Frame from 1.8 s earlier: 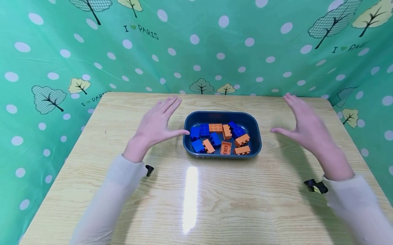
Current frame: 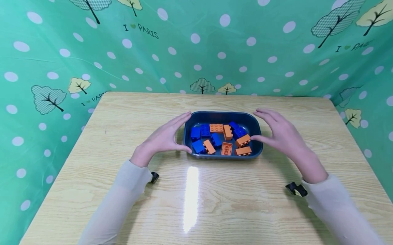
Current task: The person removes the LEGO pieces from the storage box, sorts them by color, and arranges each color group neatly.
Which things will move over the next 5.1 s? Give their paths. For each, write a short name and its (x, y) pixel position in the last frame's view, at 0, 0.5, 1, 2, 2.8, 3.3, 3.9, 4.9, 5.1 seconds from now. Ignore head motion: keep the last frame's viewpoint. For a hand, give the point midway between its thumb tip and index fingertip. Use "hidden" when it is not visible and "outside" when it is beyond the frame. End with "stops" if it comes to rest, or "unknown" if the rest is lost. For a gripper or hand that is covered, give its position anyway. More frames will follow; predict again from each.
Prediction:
square blue LEGO brick: (239, 132) (239, 132) (239, 132) (239, 132) (233, 136) stops
right hand: (252, 125) (245, 126) (241, 128) (238, 131) (232, 135) (230, 136) stops

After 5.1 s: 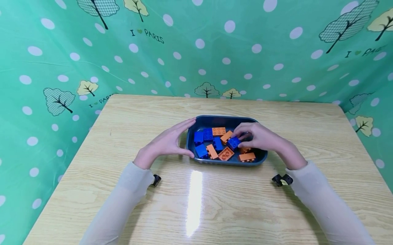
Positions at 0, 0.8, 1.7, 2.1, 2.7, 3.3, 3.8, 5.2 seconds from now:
square blue LEGO brick: (234, 143) (237, 137) (243, 130) (247, 131) (249, 144) (246, 158) (248, 165) (244, 175)
right hand: (234, 143) (237, 137) (244, 128) (248, 130) (252, 145) (250, 161) (250, 167) (244, 178)

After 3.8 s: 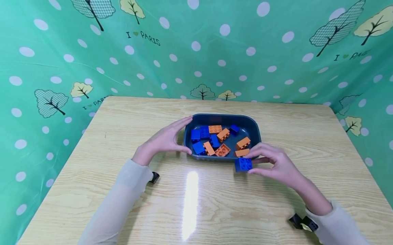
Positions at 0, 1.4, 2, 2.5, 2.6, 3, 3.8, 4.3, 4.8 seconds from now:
dark blue storage box: (223, 137) (223, 137) (219, 137) (218, 137) (217, 137) (210, 140) stops
square blue LEGO brick: (244, 165) (240, 174) (257, 162) (271, 144) (271, 141) (268, 138) (264, 141) stops
right hand: (246, 167) (241, 177) (260, 164) (276, 145) (276, 142) (272, 137) (267, 140) (269, 134) (267, 127)

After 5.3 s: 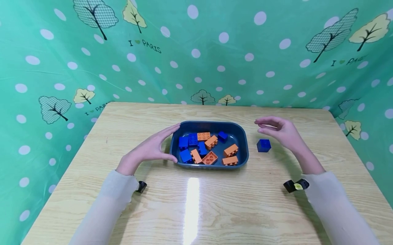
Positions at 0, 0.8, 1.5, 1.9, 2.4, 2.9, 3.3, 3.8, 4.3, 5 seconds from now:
right hand: (257, 125) (228, 109) (195, 105) (189, 123) (192, 144) (194, 143) (195, 144) (198, 146) (199, 147) (200, 149)

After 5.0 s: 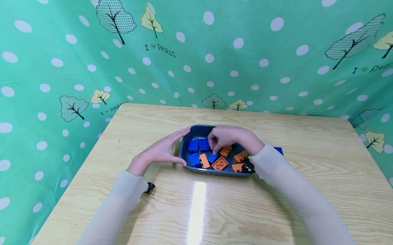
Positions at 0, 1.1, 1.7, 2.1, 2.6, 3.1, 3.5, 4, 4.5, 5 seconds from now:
rectangular blue LEGO brick: (213, 157) (213, 163) (213, 163) (214, 166) (211, 163) (210, 160) (208, 156) (207, 152) (206, 150) (211, 147)
right hand: (211, 153) (214, 160) (214, 160) (215, 164) (209, 159) (208, 156) (207, 154) (207, 150) (207, 148) (213, 146)

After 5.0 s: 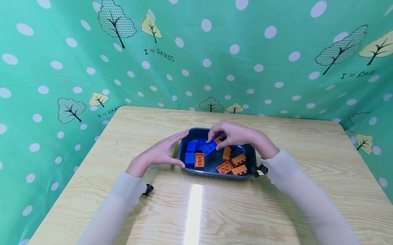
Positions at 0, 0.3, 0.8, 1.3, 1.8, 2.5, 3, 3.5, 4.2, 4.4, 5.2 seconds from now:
rectangular blue LEGO brick: (209, 148) (212, 147) (219, 145) (228, 142) (237, 140) (257, 140) (269, 141) (281, 142) (288, 149) (289, 150) (287, 155)
right hand: (210, 147) (213, 146) (220, 145) (230, 143) (240, 140) (260, 140) (273, 141) (287, 143) (293, 149) (293, 151) (292, 156)

